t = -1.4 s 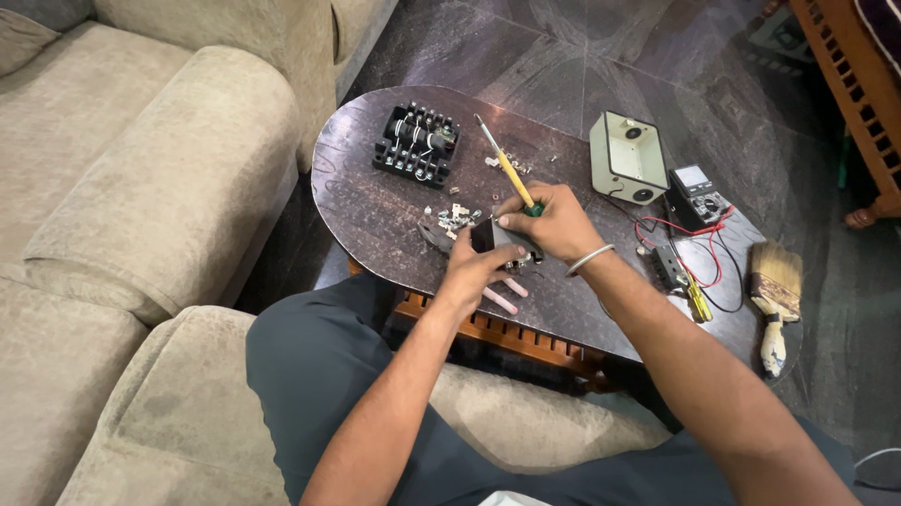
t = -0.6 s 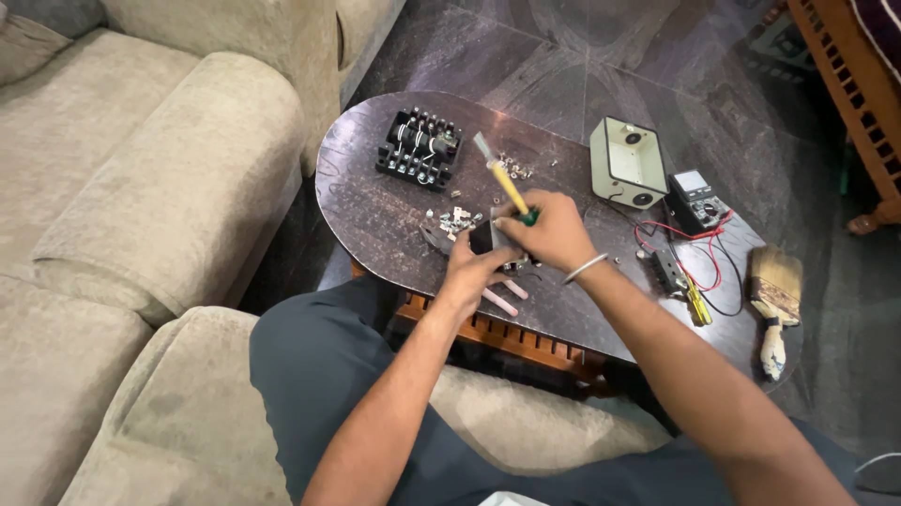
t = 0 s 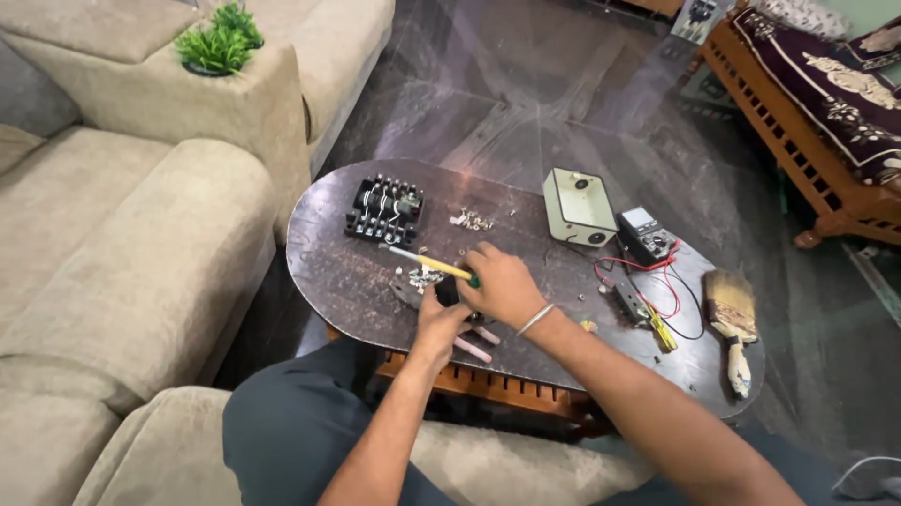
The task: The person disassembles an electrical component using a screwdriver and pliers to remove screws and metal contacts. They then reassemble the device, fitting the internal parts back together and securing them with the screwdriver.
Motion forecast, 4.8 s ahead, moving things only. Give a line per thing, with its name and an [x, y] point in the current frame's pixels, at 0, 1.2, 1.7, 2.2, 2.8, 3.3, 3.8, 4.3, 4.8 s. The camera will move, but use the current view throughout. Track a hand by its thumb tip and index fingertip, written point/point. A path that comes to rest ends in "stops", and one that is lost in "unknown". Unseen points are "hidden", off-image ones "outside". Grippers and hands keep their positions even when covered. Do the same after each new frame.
yellow screwdriver with green handle: [443, 267] [447, 260] [439, 272] [446, 264] [447, 265] [458, 253] [463, 246] [471, 241] [472, 233]
left hand: [476, 297]/[460, 278] [475, 299]/[462, 282] [482, 299]/[470, 283] [480, 299]/[464, 282] [479, 300]/[462, 282] [477, 298]/[462, 278] [479, 299]/[478, 285] stops
right hand: [461, 282]/[466, 266] [464, 281]/[473, 269] [469, 289]/[468, 272] [460, 282]/[477, 278] [458, 280]/[475, 283] [458, 272]/[481, 272] [457, 274]/[478, 271] [459, 269]/[477, 274] [473, 267]/[471, 269]

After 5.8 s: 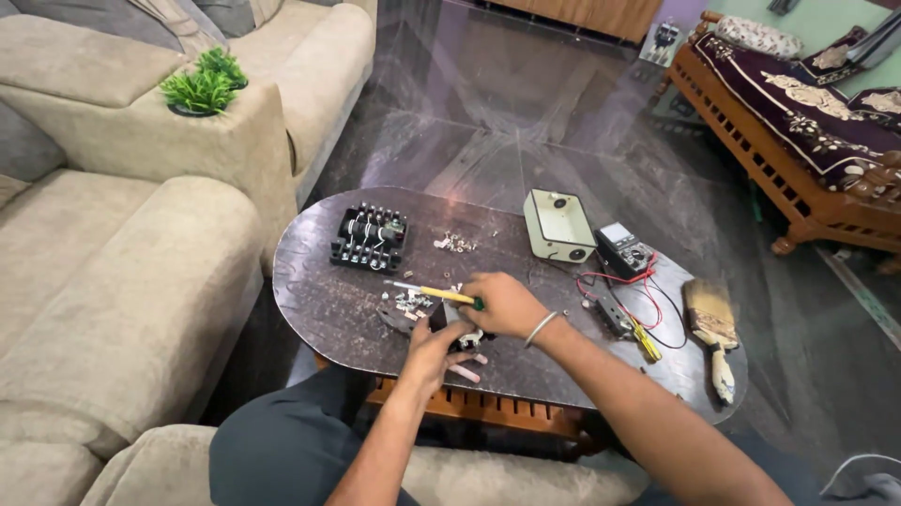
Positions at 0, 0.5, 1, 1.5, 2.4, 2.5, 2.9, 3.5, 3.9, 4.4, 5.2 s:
yellow screwdriver with green handle: [445, 294] [440, 290] [463, 262] [456, 263] [449, 267] [451, 264] [446, 274] [449, 276] [447, 279] stops

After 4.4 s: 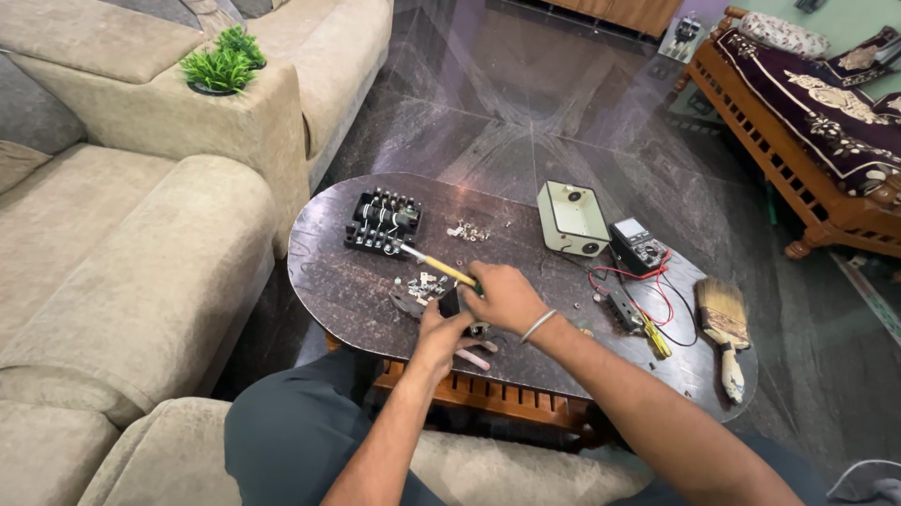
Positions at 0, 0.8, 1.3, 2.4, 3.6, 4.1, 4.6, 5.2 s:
yellow screwdriver with green handle: [446, 268] [452, 268] [441, 272] [446, 274] [546, 328] [578, 298] [573, 295] [626, 342]
black electrical component with gray metal plate: [460, 305] [462, 303] [455, 304] [454, 298] [530, 352] [566, 320] [566, 310] [559, 305]
left hand: [476, 306]/[476, 299] [475, 305]/[472, 296] [480, 305]/[470, 296] [475, 309]/[468, 292] [533, 363]/[512, 344] [573, 338]/[533, 297] [574, 334]/[558, 293] [562, 332]/[574, 312]
right hand: [463, 289]/[476, 283] [466, 288]/[479, 282] [461, 288]/[474, 281] [471, 292]/[469, 272] [539, 385]/[547, 332] [582, 347]/[588, 305] [588, 320]/[592, 282] [650, 358]/[646, 339]

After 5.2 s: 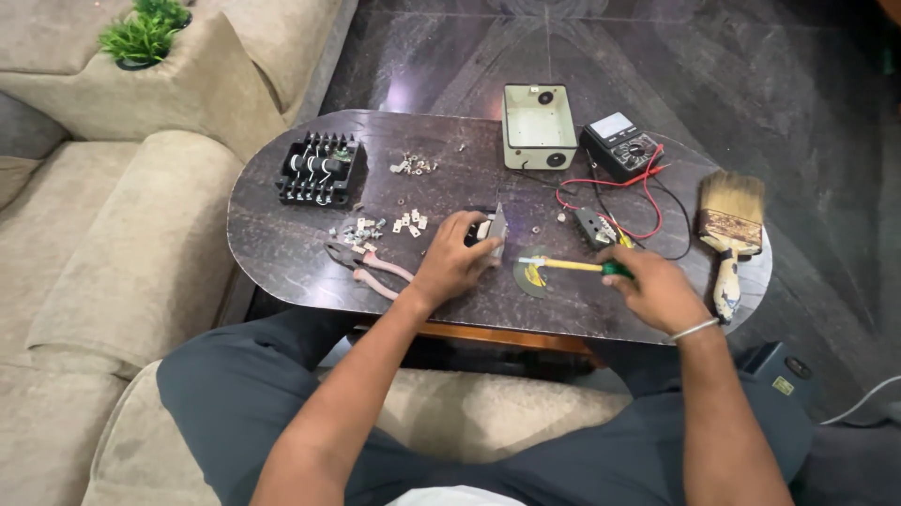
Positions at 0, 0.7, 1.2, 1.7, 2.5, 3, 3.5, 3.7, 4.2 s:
yellow screwdriver with green handle: [577, 266] [563, 262] [563, 268] [560, 266] [564, 263] [573, 267] [584, 230] [562, 246] [521, 191]
black electrical component with gray metal plate: [487, 235] [487, 235] [487, 236] [485, 233] [488, 231] [491, 235] [491, 230] [489, 230] [457, 210]
left hand: [497, 263]/[502, 240] [495, 260]/[494, 243] [497, 260]/[493, 244] [495, 259]/[492, 244] [500, 258]/[500, 241] [497, 260]/[502, 246] [500, 252]/[497, 243] [484, 252]/[490, 239] [448, 210]/[443, 202]
right hand: [604, 282]/[602, 260] [585, 279]/[588, 260] [583, 288]/[587, 265] [599, 282]/[595, 258] [600, 274]/[599, 262] [609, 278]/[613, 261] [605, 263]/[612, 258] [582, 270]/[589, 265] [506, 225]/[527, 220]

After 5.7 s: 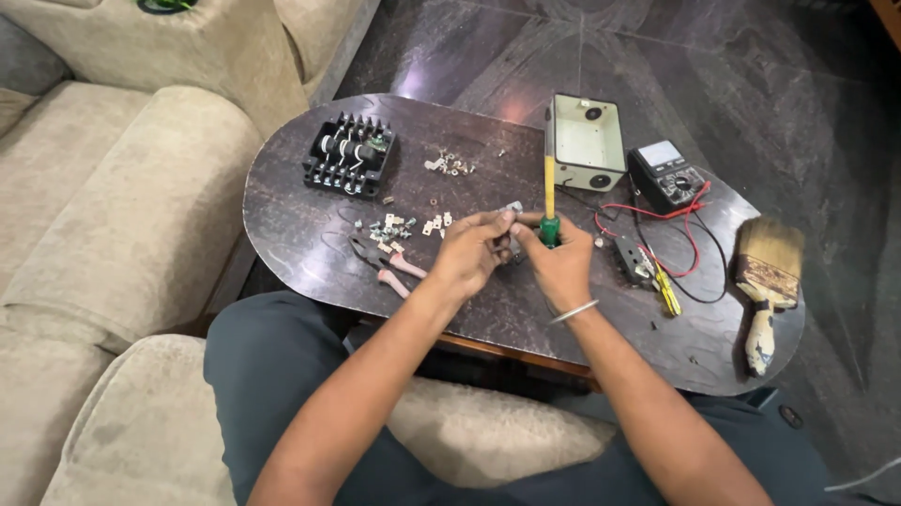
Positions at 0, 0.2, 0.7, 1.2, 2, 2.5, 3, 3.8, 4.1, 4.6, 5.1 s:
yellow screwdriver with green handle: [549, 190] [529, 192] [546, 175] [547, 183] [558, 189] [567, 193] [540, 213] [532, 216] [500, 235] [546, 201] [535, 202]
left hand: [504, 217]/[509, 220] [501, 215]/[505, 219] [489, 211]/[502, 211] [501, 221]/[508, 217] [515, 236]/[526, 234] [517, 243]/[528, 243] [511, 244]/[519, 246] [508, 248]/[511, 251] [508, 252]/[512, 251] [510, 252]/[512, 240] [508, 258]/[509, 247]
right hand: [517, 228]/[519, 219] [514, 223]/[521, 217] [509, 221]/[506, 220] [510, 228]/[508, 228] [526, 239]/[528, 241] [525, 244]/[528, 237] [518, 247]/[519, 237] [518, 252]/[525, 243] [521, 259]/[531, 252] [521, 251]/[519, 251] [515, 255]/[515, 256]

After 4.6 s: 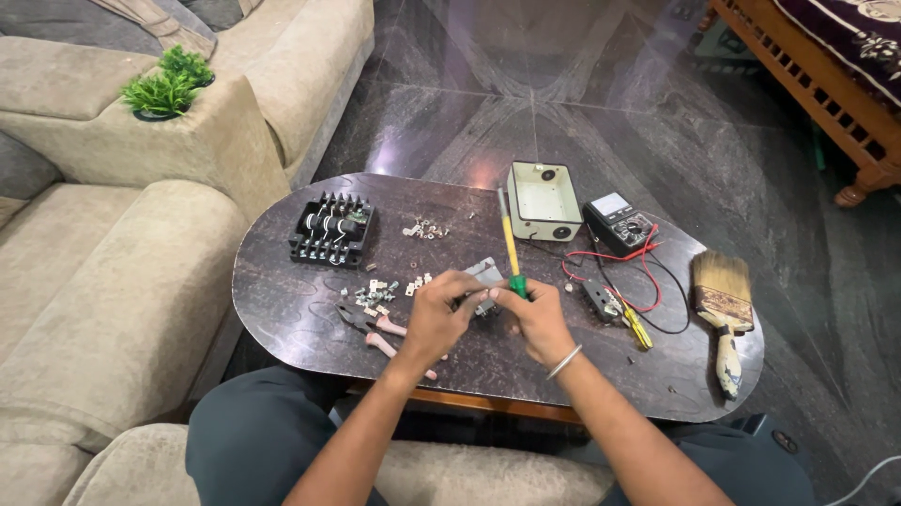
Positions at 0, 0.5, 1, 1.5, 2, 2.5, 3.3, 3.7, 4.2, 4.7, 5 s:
yellow screwdriver with green handle: [511, 249] [502, 250] [495, 245] [460, 253] [448, 255] [449, 256] [460, 257] [458, 262] [559, 268] [600, 265] [602, 283]
black electrical component with gray metal plate: [483, 284] [481, 283] [477, 285] [469, 286] [466, 293] [468, 298] [471, 299] [466, 301] [469, 275] stops
left hand: [485, 297]/[485, 286] [482, 302]/[482, 292] [440, 290]/[440, 283] [452, 293]/[448, 280] [457, 293]/[454, 284] [458, 297]/[451, 283] [457, 291]/[454, 281] [455, 296]/[453, 285] [419, 389]/[431, 396] [441, 378]/[451, 386] [468, 386]/[454, 364]
right hand: [495, 295]/[493, 296] [491, 300]/[491, 301] [495, 291]/[497, 295] [475, 290]/[479, 287] [467, 288]/[469, 286] [466, 288]/[471, 286] [468, 287]/[476, 283] [472, 293]/[479, 284] [555, 308]/[558, 320] [588, 305]/[596, 318] [589, 319]/[594, 334]

